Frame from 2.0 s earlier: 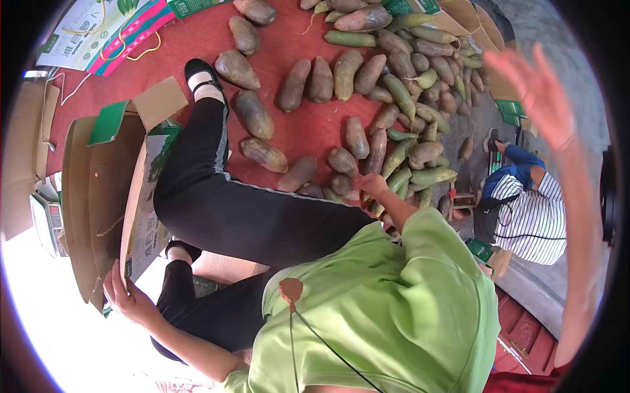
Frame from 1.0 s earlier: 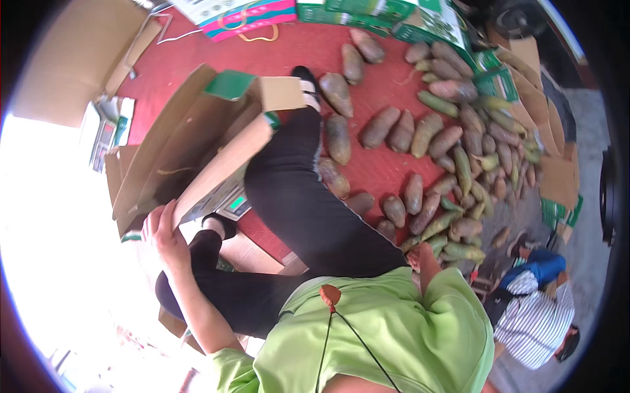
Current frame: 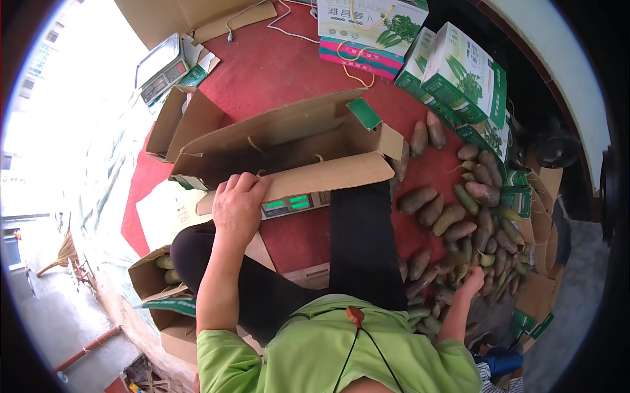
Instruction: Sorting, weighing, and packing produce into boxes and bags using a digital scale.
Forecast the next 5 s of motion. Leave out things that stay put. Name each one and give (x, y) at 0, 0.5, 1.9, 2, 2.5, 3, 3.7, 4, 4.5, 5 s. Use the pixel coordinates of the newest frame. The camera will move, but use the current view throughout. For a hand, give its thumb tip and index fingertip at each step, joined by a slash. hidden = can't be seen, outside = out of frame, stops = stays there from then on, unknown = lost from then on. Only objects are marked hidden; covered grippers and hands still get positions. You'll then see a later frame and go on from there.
open cardboard radish box: (285, 152) (278, 154) (298, 146) (295, 143) (294, 146) (294, 145) (293, 141) (292, 137) (296, 144) (294, 147)
plump brownish radish: hidden hidden hidden hidden hidden hidden hidden (436, 296) (435, 294) (428, 239)
left hand: (257, 193)/(266, 180) (259, 190)/(265, 178) (241, 185)/(253, 168) (240, 185)/(251, 168) (238, 185)/(251, 168) (238, 184)/(249, 167) (234, 179)/(247, 164) (236, 182)/(249, 166) (240, 192)/(257, 172) (250, 194)/(262, 177)
right hand: (474, 270)/(471, 271) (527, 127)/(507, 126) (376, 240)/(375, 236) (375, 238)/(373, 235) (373, 240)/(371, 237) (381, 270)/(381, 267) (400, 299)/(403, 297) (423, 302)/(443, 303) (424, 300)/(440, 303) (419, 247)/(430, 240)

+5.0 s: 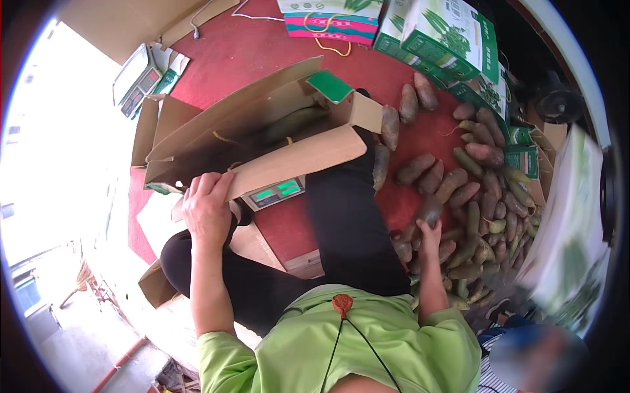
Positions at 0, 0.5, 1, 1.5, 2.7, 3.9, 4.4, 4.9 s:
open cardboard radish box: (258, 136) (231, 144) (234, 150) (261, 143) (267, 139) (249, 149) (240, 142) (258, 144)
plump brownish radish: (429, 211) (267, 116) hidden hidden hidden hidden hidden hidden
long green radish: hidden hidden hidden hidden hidden (431, 150) (260, 129) (260, 129)
left hand: (221, 193)/(230, 174) (228, 187)/(233, 173) (229, 188)/(234, 174) (211, 191)/(223, 169) (219, 192)/(231, 171) (234, 200)/(235, 186) (229, 195)/(234, 181) (215, 193)/(227, 173)
right hand: (421, 221)/(432, 212) (298, 135)/(280, 88) (232, 152)/(217, 124) (436, 182)/(436, 171) (413, 295)/(417, 296) (440, 208)/(437, 167) (282, 130)/(262, 95) (416, 191)/(414, 183)

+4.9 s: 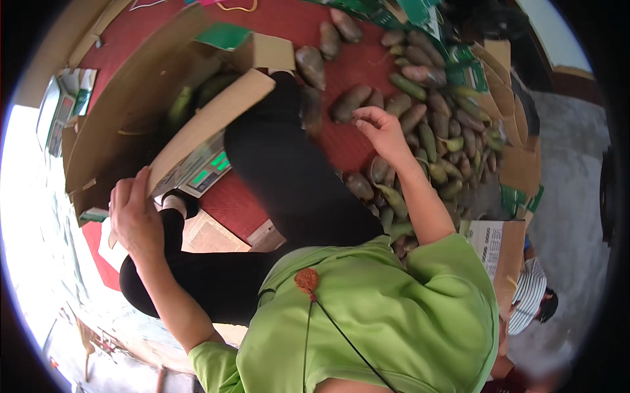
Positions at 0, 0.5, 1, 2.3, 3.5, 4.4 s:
green and white printed carton: (489, 263) (489, 263) (489, 263) (489, 263) (489, 263) (425, 22)
left hand: (139, 194)/(144, 167) (136, 192)/(138, 167) (138, 195)/(141, 167) (155, 184)/(152, 171) (142, 190)/(142, 169) (139, 194)/(134, 180)
right hand: (359, 123)/(354, 115) (388, 179)/(388, 173) (376, 183)/(379, 176) (439, 104)/(435, 95) (390, 106)/(388, 102) (412, 93)/(408, 87)

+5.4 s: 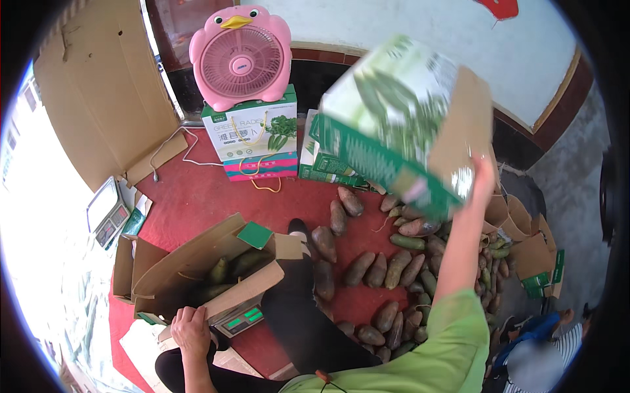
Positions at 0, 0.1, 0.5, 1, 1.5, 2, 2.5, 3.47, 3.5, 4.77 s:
open cardboard radish box: (212, 275) (216, 271) (216, 271) (219, 276) (221, 276) (221, 276) (221, 276) (230, 275) (229, 277) (212, 279)
green and white printed carton: (404, 128) (393, 85) (349, 95) stops
left hand: (204, 316)/(203, 311) (206, 312)/(205, 307) (204, 313)/(203, 308) (200, 315)/(200, 305) (194, 313)/(197, 300) (188, 312)/(188, 300) (192, 313)/(189, 301) (195, 315)/(190, 301) (197, 314)/(192, 300) (215, 321)/(206, 312)
right hand: (477, 147)/(464, 133) (459, 88)/(447, 86) (391, 169)/(394, 164) (369, 284)/(368, 278) (352, 351)/(352, 348) (381, 339)/(380, 334) (392, 337)/(391, 330) (434, 304)/(436, 303) (435, 305)/(437, 303) (216, 186)/(209, 189)

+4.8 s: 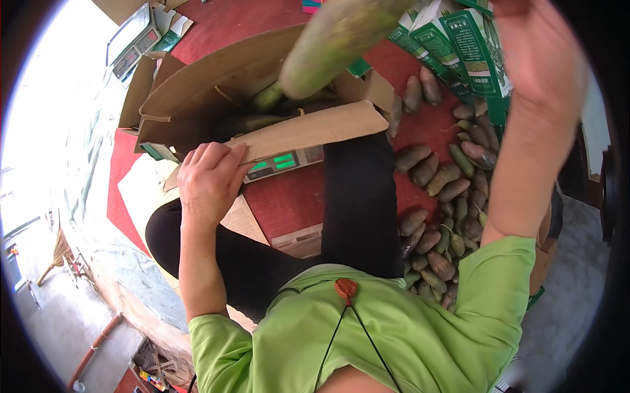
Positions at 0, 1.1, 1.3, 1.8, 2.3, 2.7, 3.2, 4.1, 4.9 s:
open cardboard radish box: (266, 100) (279, 100) (278, 98) (278, 99) (281, 106) (275, 103) (256, 103) (250, 106) (262, 94)
small purplish-brown radish: hidden (416, 194) (392, 178) stops
left hand: (249, 164)/(241, 148) (221, 152)/(225, 135) (218, 151)/(222, 133) (214, 154)/(218, 135) (225, 155)/(228, 132) (242, 168)/(236, 147) (246, 165)/(236, 149) (252, 158)/(244, 140) (215, 154)/(209, 137)

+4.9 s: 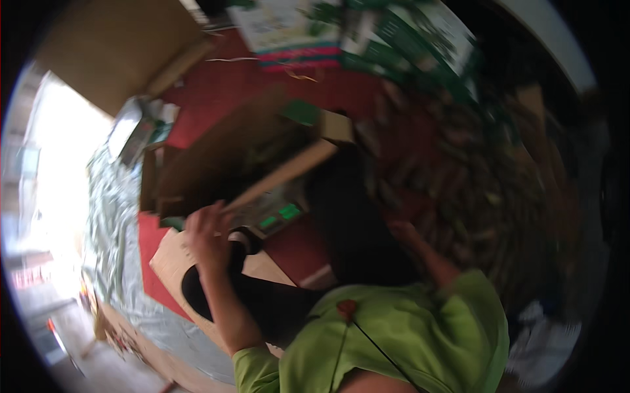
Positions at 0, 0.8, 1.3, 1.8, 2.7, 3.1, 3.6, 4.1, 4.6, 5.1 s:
open cardboard radish box: (251, 162) (266, 162) (265, 161) (261, 161) (261, 164) (250, 169) (248, 177) (243, 182) (250, 181) (261, 170)
long yellow-green radish with root: hidden hidden (468, 181) (467, 176) (464, 180) (461, 178) (350, 118) (247, 177) stops
left hand: (227, 215)/(220, 203) (217, 209)/(216, 199) (216, 209)/(216, 200) (213, 210)/(213, 200) (224, 213)/(218, 204) (225, 212)/(220, 205) (226, 211)/(222, 204) (227, 208)/(223, 201) (219, 207)/(215, 202) (204, 211)/(207, 202)
right hand: (391, 230)/(388, 231) (394, 245)/(391, 244) (416, 235)/(413, 233) (451, 200)/(450, 197) (457, 202)/(458, 201) (464, 190)/(463, 189) (519, 33)/(498, 27) (266, 101)/(264, 99) (413, 208)/(410, 205) (394, 251)/(395, 250)

